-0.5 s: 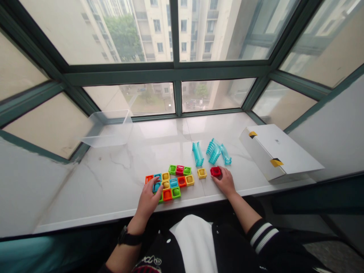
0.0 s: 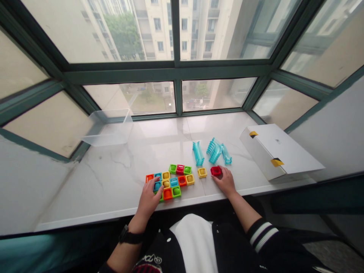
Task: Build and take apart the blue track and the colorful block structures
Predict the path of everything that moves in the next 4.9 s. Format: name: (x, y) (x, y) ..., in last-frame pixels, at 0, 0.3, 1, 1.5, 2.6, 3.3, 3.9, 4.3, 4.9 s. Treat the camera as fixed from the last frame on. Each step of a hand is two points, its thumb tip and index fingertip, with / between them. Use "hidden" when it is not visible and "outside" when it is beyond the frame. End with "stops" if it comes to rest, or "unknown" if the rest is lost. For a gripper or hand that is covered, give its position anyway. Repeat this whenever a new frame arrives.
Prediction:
right hand: (213, 174)/(218, 166) (213, 174)/(218, 166) (214, 174)/(218, 165) (214, 174)/(218, 165) (200, 180)/(198, 173) (201, 180)/(198, 174) (187, 197)/(180, 191) (183, 201)/(178, 196) (184, 197)/(184, 196)

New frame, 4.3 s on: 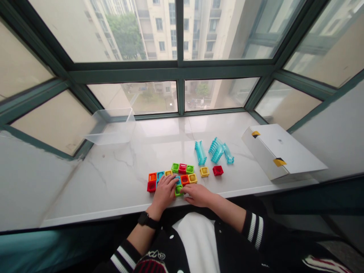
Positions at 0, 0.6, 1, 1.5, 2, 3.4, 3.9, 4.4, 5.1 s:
green cube block: (179, 190) (182, 192) (189, 182) (187, 179) (192, 184) (209, 185) stops
yellow cube block: (193, 179) (193, 179) (184, 177) stops
colorful block structure: (168, 182) (167, 183) (160, 182) stops
left hand: (175, 185)/(180, 180) (173, 185)/(179, 181) (167, 184)/(172, 180) (190, 186)/(186, 175) (192, 193)/(189, 178) (165, 184)/(165, 178) stops
right hand: (186, 200)/(181, 195) (187, 195)/(187, 195) (192, 186)/(196, 186) (191, 185)/(192, 184) (192, 187)/(191, 177) (208, 190)/(208, 179) stops

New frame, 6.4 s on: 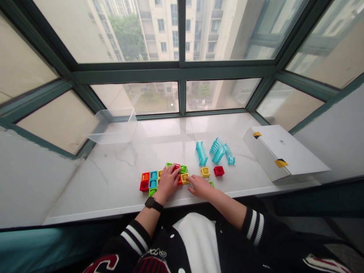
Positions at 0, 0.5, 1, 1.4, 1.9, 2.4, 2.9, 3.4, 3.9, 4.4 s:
yellow cube block: (185, 179) (185, 179) (190, 180) (193, 174) (190, 177) (196, 177) (217, 166) (210, 167) (205, 170) (205, 170)
left hand: (178, 175)/(181, 169) (177, 176)/(181, 171) (176, 176)/(182, 173) (179, 176)/(182, 170) (189, 182)/(187, 171) (196, 183)/(192, 173) (203, 175)/(200, 166) (203, 177)/(202, 169) stops
right hand: (189, 189)/(186, 182) (189, 189)/(186, 182) (194, 183)/(193, 182) (198, 178)/(196, 175) (197, 184)/(194, 179) (202, 181)/(198, 171) (221, 170)/(218, 161) (215, 171)/(211, 162) (211, 173)/(206, 164) (211, 173)/(207, 165)

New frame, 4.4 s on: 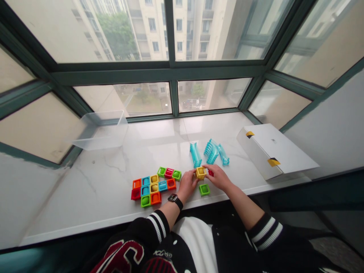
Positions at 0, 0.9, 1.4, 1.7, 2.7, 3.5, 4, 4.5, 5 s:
left hand: (198, 179)/(198, 171) (198, 179)/(198, 170) (199, 180)/(197, 169) (197, 179)/(197, 170) (197, 179)/(197, 170) (170, 182)/(172, 172) (135, 189)/(135, 182) (153, 183)/(153, 175) (164, 183)/(165, 172)
right hand: (206, 175)/(202, 167) (206, 175)/(202, 166) (206, 175)/(202, 166) (206, 175)/(201, 166) (206, 175)/(202, 166) (206, 175)/(201, 166) (207, 174)/(205, 163) (185, 191)/(181, 189) (177, 200)/(171, 186)

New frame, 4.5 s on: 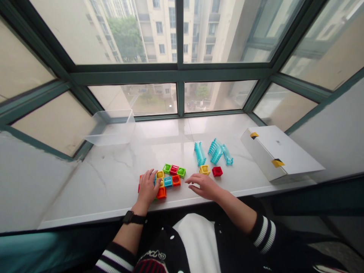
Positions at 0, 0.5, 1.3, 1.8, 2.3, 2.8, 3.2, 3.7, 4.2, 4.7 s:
orange cube block: (176, 181) (176, 181) (191, 176) (215, 168) (230, 166) (240, 166) (235, 171) (231, 170) stops
left hand: (159, 178)/(158, 171) (169, 178)/(170, 168) (168, 178)/(169, 171) stops
right hand: (190, 186)/(185, 184) (181, 196)/(176, 182) (192, 183)/(193, 178) (215, 171)/(218, 170) (230, 164)/(234, 165) (238, 168)/(241, 162) (238, 175)/(232, 165) (235, 174)/(229, 165) (235, 162)/(231, 164) (231, 158)/(229, 166)

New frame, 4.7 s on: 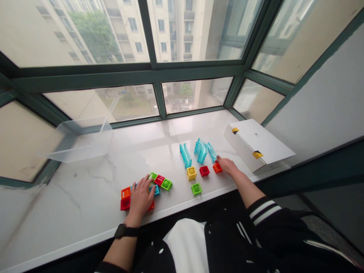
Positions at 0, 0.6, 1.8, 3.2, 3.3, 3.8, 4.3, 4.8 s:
left hand: (153, 187)/(154, 180) (153, 186)/(153, 180) (153, 186)/(154, 180) (154, 187)/(155, 180) (154, 187)/(155, 180) (154, 187)/(155, 180) (154, 188)/(156, 184) (158, 191)/(162, 182)
right hand: (217, 156)/(216, 164) (215, 155)/(215, 163) (217, 169)/(216, 163) (205, 172)/(204, 165) (206, 169)/(205, 163) (179, 188)/(173, 183) (169, 192)/(167, 180) (171, 192)/(168, 181)

